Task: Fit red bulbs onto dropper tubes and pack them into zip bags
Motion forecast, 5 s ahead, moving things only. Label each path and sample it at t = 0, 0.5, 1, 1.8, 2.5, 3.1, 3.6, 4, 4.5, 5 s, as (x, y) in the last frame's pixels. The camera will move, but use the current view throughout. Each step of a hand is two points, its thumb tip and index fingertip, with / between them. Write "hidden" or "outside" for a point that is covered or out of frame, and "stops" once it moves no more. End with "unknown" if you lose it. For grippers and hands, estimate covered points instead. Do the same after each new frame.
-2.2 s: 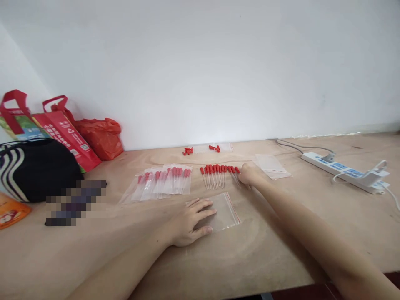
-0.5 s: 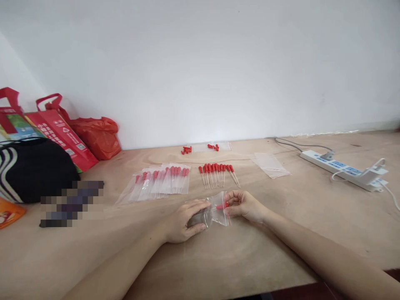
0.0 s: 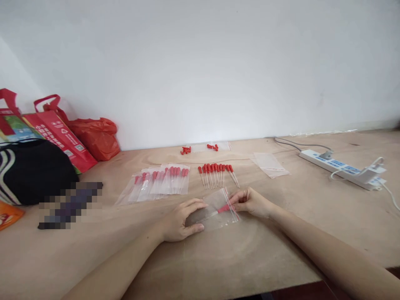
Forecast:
dropper with red bulb: (233, 174) (233, 174) (238, 169) (239, 187) (225, 200) (213, 211) (213, 211) (213, 211) (213, 211) hidden
dropper with red bulb: (231, 174) (231, 174) (231, 174) (231, 174) (231, 174) (231, 174) (237, 181) (242, 186) (224, 198) (215, 208)
left hand: (202, 228)/(209, 208) (201, 228)/(201, 220) (202, 228)/(200, 221) (201, 227)/(197, 223) (202, 227)/(207, 204) (203, 228)/(203, 218) (202, 227)/(204, 212) (202, 227)/(207, 205) (203, 227)/(207, 203) (203, 226)/(208, 202)
right hand: (230, 211)/(228, 209) (234, 171)/(237, 169) (233, 162)/(237, 164) (245, 180)/(248, 179) (231, 200)/(234, 196) (234, 181)/(234, 181) unknown

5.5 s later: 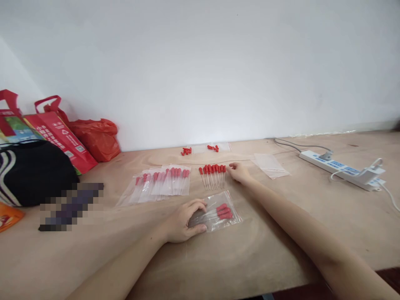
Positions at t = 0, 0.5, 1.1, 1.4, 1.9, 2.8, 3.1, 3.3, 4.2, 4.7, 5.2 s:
dropper with red bulb: (224, 175) (235, 172) (230, 192) (221, 200) (214, 208) (214, 208) (214, 208) (214, 208) (214, 208) hidden hidden
dropper with red bulb: (222, 175) (222, 175) (222, 175) (222, 175) (222, 175) (227, 173) (247, 187) (242, 188) (226, 195) (216, 202) (210, 202)
left hand: (206, 228)/(207, 216) (205, 228)/(205, 217) (204, 227)/(208, 206) (204, 227)/(209, 203) (205, 227)/(210, 206) (205, 229)/(209, 211) (205, 228)/(209, 207) stops
right hand: (226, 168)/(228, 169) (240, 164)/(241, 165) (238, 182)/(242, 183) (228, 199)/(230, 197) (223, 198)/(223, 204) (229, 162)/(231, 164) (252, 171)/(254, 171) (250, 175)/(252, 175) (234, 187)/(239, 188) (223, 195)/(224, 195) (222, 195)/(216, 196)

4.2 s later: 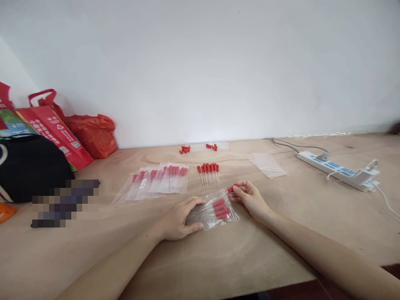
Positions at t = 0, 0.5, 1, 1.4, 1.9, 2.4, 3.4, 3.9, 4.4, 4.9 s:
clear zip bag: (213, 209) (211, 209) (209, 208) (210, 208) (202, 221) (182, 198) (173, 177) stops
clear zip bag: hidden hidden hidden (269, 165) (269, 165) (269, 165) (257, 148) (200, 214) (206, 212) (209, 211)
dropper with red bulb: (224, 194) (214, 200) (208, 201) (209, 201) hidden hidden hidden hidden hidden hidden
left hand: (202, 226)/(207, 204) (202, 225)/(207, 204) (202, 225)/(208, 204) (202, 226)/(209, 206) (200, 209)/(198, 188) (183, 186)/(177, 171) (186, 192)/(187, 183) (185, 197)/(189, 182) (207, 225)/(210, 201) (204, 220)/(206, 197)
right hand: (232, 186)/(237, 187) (220, 194)/(221, 194) (219, 194)/(214, 195) (221, 196)/(221, 200) (212, 201)/(209, 198) (241, 171)/(240, 173) (259, 168)/(253, 165) (222, 213)/(222, 215) (225, 217)/(220, 214) (229, 237)/(216, 225)

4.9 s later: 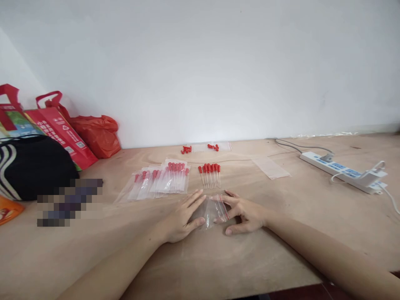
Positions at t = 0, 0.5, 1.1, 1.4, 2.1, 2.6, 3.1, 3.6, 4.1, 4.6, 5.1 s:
dropper with red bulb: (219, 174) (219, 174) (226, 173) (241, 189) (216, 211) (214, 214) stops
dropper with red bulb: hidden hidden (217, 175) (217, 175) (217, 175) (217, 175) (227, 174) (228, 193) (214, 208) stops
dropper with red bulb: hidden hidden hidden hidden hidden hidden (215, 174) (215, 174) (215, 174) (215, 173) (229, 177)
left hand: (205, 220)/(207, 198) (203, 222)/(206, 201) (200, 227)/(206, 207) (201, 230)/(206, 206) (202, 228)/(206, 204) (200, 229)/(202, 208) (201, 230)/(204, 212) (201, 229)/(204, 202) (202, 229)/(203, 208) (202, 228)/(195, 223) (202, 233)/(201, 217)
right hand: (229, 237)/(216, 226) (225, 169)/(225, 168) (232, 160)/(231, 162) (248, 173)/(247, 174) (228, 206)/(230, 207) (223, 169)/(223, 169) (235, 163)/(235, 167) (238, 183)/(240, 185) (228, 192)/(226, 196) (212, 165)/(213, 164) (234, 162)/(233, 166)

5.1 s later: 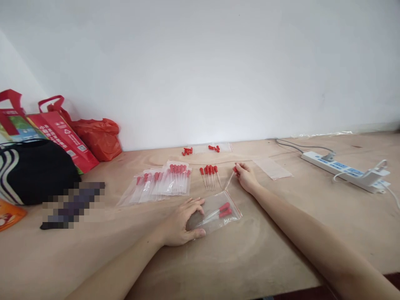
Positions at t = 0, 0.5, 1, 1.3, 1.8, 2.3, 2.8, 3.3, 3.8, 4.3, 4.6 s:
dropper with red bulb: (231, 178) (233, 189) (222, 205) (216, 210) (215, 209) (215, 209) (215, 209) hidden hidden hidden hidden
dropper with red bulb: (217, 175) (217, 175) (217, 175) (217, 175) (217, 174) (223, 172) (242, 184) (219, 202) (213, 206) stops
left hand: (206, 235)/(204, 218) (205, 234)/(208, 206) (206, 233)/(208, 205) (205, 233)/(208, 205) (206, 236)/(210, 210) (205, 236)/(209, 210) (205, 235)/(209, 207) (205, 233)/(208, 204) (206, 233)/(209, 204) (206, 234)/(212, 210) (206, 234)/(210, 210)
right hand: (236, 163)/(235, 167) (241, 177)/(243, 178) (227, 201)/(226, 202) (226, 198)/(226, 203) (214, 172)/(217, 167) (220, 171)/(220, 166) (241, 179)/(248, 175) (225, 198)/(226, 196) (224, 195)/(224, 199) (213, 174)/(215, 172) (212, 176)/(214, 172)

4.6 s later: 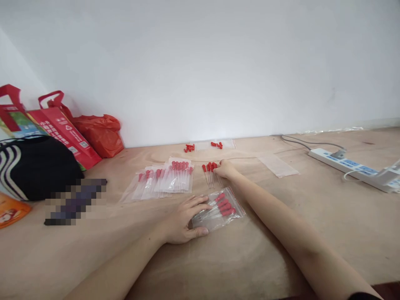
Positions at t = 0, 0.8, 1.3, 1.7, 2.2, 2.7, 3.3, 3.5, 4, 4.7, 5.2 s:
clear zip bag: (218, 210) (218, 211) (218, 210) (218, 211) (217, 211) (217, 211) (217, 212) (216, 214) (196, 215) (174, 176) (168, 175)
clear zip bag: (277, 165) (277, 165) (277, 165) (277, 165) (277, 165) (277, 165) (277, 165) (277, 165) (277, 165) (273, 162) (207, 209)
dropper with red bulb: (214, 172) (233, 174) (246, 182) (243, 188) (226, 199) (219, 206) hidden hidden hidden hidden hidden
left hand: (208, 233)/(213, 208) (207, 234)/(212, 209) (208, 233)/(209, 213) (207, 234)/(209, 213) (208, 233)/(212, 204) (207, 233)/(212, 204) (209, 234)/(212, 203) (207, 226)/(209, 197) (201, 202)/(198, 189) (169, 169)/(158, 161) (176, 185)/(178, 180)
right hand: (215, 173)/(216, 169) (230, 170)/(235, 163) (246, 175)/(251, 169) (244, 182)/(245, 177) (230, 194)/(234, 192) (230, 200)/(233, 197) (225, 199)/(230, 200) (222, 200)/(227, 197) (214, 180)/(216, 180) (276, 170)/(275, 170) (230, 212)/(226, 214)

